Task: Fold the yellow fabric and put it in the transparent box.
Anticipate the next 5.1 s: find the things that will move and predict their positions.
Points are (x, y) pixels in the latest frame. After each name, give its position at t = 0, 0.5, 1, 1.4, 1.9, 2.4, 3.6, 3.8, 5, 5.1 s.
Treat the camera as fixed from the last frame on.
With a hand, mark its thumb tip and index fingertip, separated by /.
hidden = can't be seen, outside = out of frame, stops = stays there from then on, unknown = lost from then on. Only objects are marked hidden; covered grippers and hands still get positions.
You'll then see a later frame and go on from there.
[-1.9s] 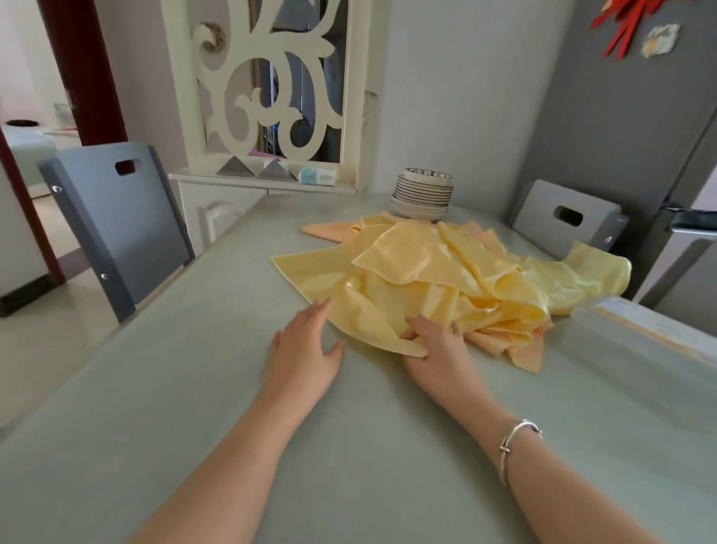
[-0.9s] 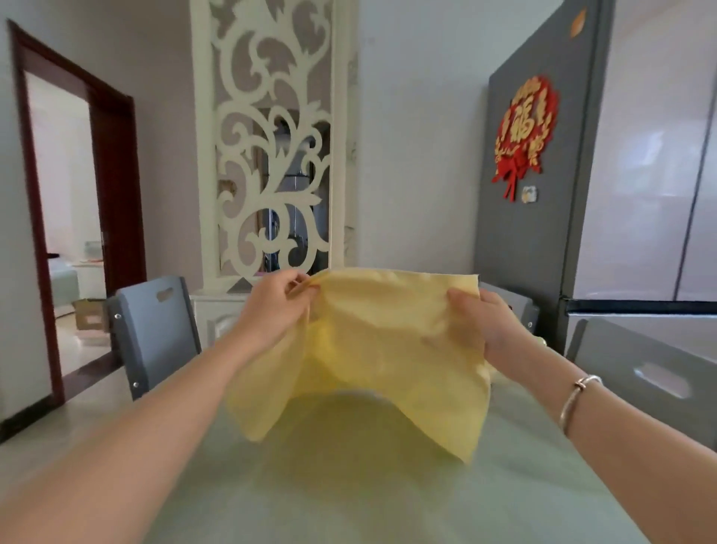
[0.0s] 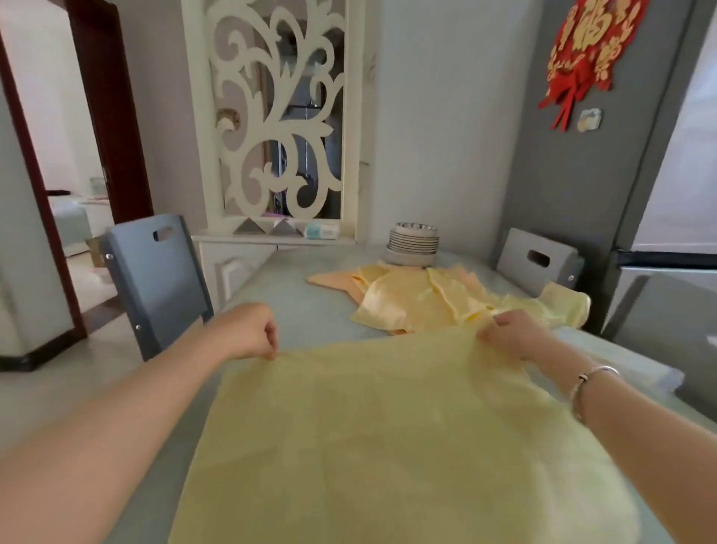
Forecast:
yellow satin cloth: (387, 443) (362, 404) (344, 404) (346, 414) (338, 388) (350, 383) (356, 397) (356, 394) (342, 393) (334, 400)
left hand: (272, 352)/(276, 350) (303, 343)/(283, 305) (343, 417)/(336, 382) (351, 425)/(335, 388) (300, 426)/(298, 408) (233, 381)/(233, 381) (296, 375)/(297, 361) (345, 401)/(338, 379) (310, 379)/(305, 343) (306, 375)/(301, 323)
right hand: (479, 335)/(485, 344) (426, 320)/(445, 290) (344, 505)/(350, 424) (426, 484)/(397, 447) (451, 412)/(444, 395) (477, 383)/(476, 388) (485, 392)/(495, 400) (479, 390)/(499, 373) (374, 349)/(374, 338) (375, 374)/(376, 367)

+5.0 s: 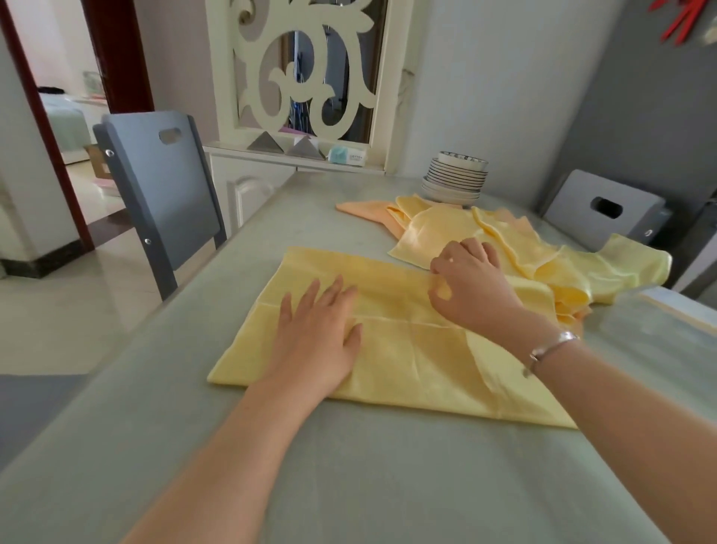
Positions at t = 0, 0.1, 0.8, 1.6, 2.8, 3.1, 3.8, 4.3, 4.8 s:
yellow satin cloth: (398, 337) (394, 345) (414, 367) (417, 369) (419, 368) (406, 369) (335, 359) (332, 371) (438, 347)
left hand: (361, 317)/(355, 274) (358, 312)/(357, 248) (277, 353)/(319, 331) (415, 408)/(418, 406) (399, 397)/(445, 421) (321, 315)/(353, 306) (268, 316)/(261, 291) (240, 314)/(237, 298) (411, 341)/(408, 336)
right hand: (434, 289)/(433, 276) (441, 319)/(443, 311) (548, 405)/(541, 400) (552, 421)/(539, 413) (582, 335)/(587, 322) (463, 260)/(474, 237) (399, 314)/(396, 301) (391, 346)/(398, 333) (487, 352)/(495, 365)

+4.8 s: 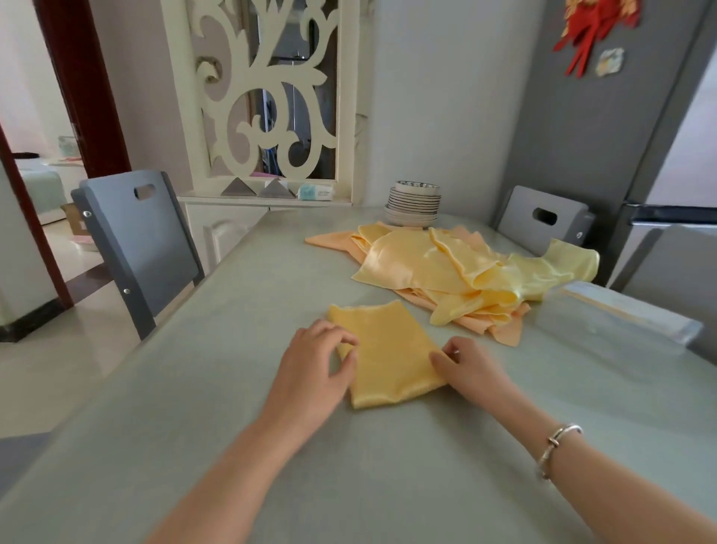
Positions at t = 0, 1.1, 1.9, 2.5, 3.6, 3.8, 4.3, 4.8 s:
left hand: (357, 349)/(359, 346) (367, 391)/(364, 390) (358, 388)/(367, 388) (356, 360)/(353, 369) (358, 360)/(362, 353) (357, 359)/(349, 363) (353, 380)/(365, 373) (354, 358)/(352, 362)
right hand: (432, 353)/(440, 364) (438, 374)/(439, 380) (450, 387)/(435, 384) (437, 365)/(433, 364) (436, 361)/(428, 360) (432, 359)/(432, 357) (436, 373)/(421, 362) (437, 358)/(436, 355)

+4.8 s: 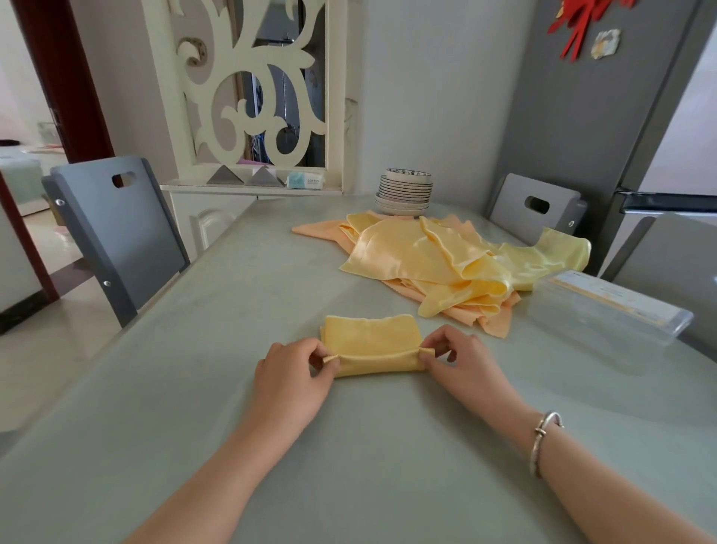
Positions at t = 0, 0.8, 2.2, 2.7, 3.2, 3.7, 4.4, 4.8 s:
yellow satin cloth: (374, 347) (372, 343) (377, 355) (376, 366) (389, 365) (473, 332) (477, 301) (482, 308)
transparent plastic box: (605, 322) (605, 322) (605, 322) (605, 322) (605, 322) (605, 322) (565, 329) (534, 338)
clear box lid with label: (618, 298) (618, 298) (618, 298) (618, 298) (618, 298) (618, 298) (591, 302) (562, 302)
left hand: (335, 352)/(333, 356) (339, 359)/(339, 352) (337, 351)/(335, 349) (331, 363)/(347, 347) (372, 364)/(384, 355) (440, 340)/(470, 329) (486, 310)/(482, 297) (536, 329)/(485, 305)
right hand: (421, 351)/(420, 348) (418, 352)/(409, 344) (414, 355)/(408, 351) (407, 351)/(408, 340) (420, 370)/(411, 356) (499, 342)/(490, 326) (578, 330)/(584, 309) (556, 327)/(559, 313)

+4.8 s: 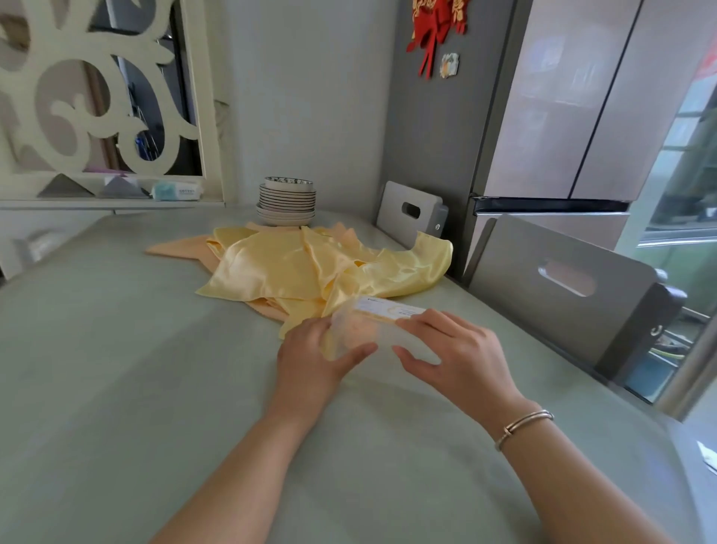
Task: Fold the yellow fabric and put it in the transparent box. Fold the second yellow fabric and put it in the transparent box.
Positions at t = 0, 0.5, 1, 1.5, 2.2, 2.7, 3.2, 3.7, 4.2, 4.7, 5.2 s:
yellow satin cloth: (333, 325) (348, 315) (348, 322) (360, 312) (419, 342) (415, 365) (402, 357) (406, 366) (428, 365) (479, 343) (490, 348)
transparent plastic box: (387, 350) (415, 373) (418, 382) (421, 388) (421, 388) (421, 388) (435, 391) (436, 390) (443, 378) (479, 354) (486, 345)
clear box lid with label: (398, 313) (411, 284) hidden hidden hidden hidden hidden hidden hidden hidden hidden
left hand: (380, 343)/(342, 320) (359, 333)/(348, 327) (336, 330)/(337, 365) (346, 330)/(345, 339) (374, 330)/(397, 336) (421, 359)/(388, 366) (441, 371)/(386, 340) (434, 376)/(387, 370) (436, 391)/(401, 365) (450, 335)/(436, 303) (253, 341)/(249, 320)
right hand: (397, 339)/(401, 323) (420, 278)/(430, 269) (442, 300)/(442, 283) (369, 303)/(353, 296) (452, 342)/(446, 337) (449, 355)/(434, 351) (443, 361)/(439, 363) (451, 369)/(441, 366) (473, 360)/(464, 360) (517, 331)/(501, 328) (360, 303)/(350, 289)

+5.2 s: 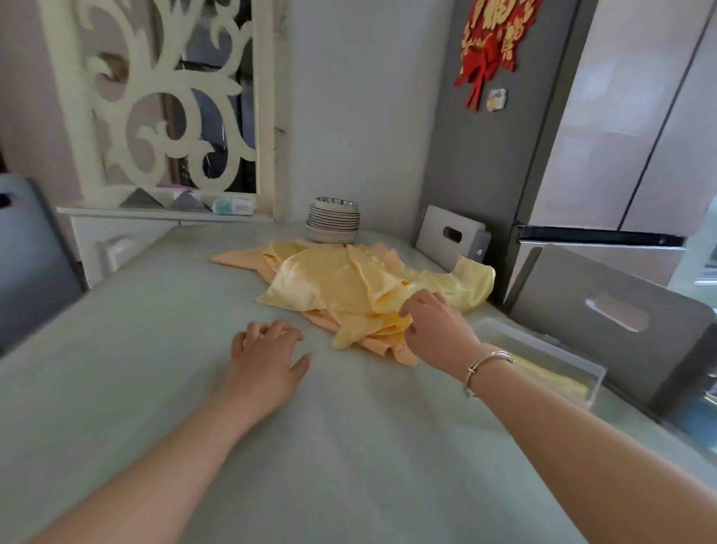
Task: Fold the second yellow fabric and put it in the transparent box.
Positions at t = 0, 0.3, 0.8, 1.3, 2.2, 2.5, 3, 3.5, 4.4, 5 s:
yellow satin cloth: (342, 286) (328, 283) (294, 310) (296, 365) (278, 391) (267, 380) (254, 372) (239, 401) (231, 337) (218, 388)
left hand: (312, 348)/(308, 328) (245, 349)/(241, 338) (221, 335)/(233, 326) (290, 381)/(294, 357) (260, 393)/(249, 395) (218, 363)/(199, 370) (202, 328)/(193, 349) (122, 402)/(121, 420) (62, 411)/(115, 386) (77, 438)/(66, 428)
right hand: (409, 321)/(399, 307) (360, 321)/(365, 308) (289, 378)/(268, 375) (337, 382)/(338, 369) (292, 412)/(306, 403) (296, 423)/(310, 409) (321, 306)/(328, 294) (351, 358)/(335, 391) (348, 379)/(318, 356) (359, 390)/(365, 403)

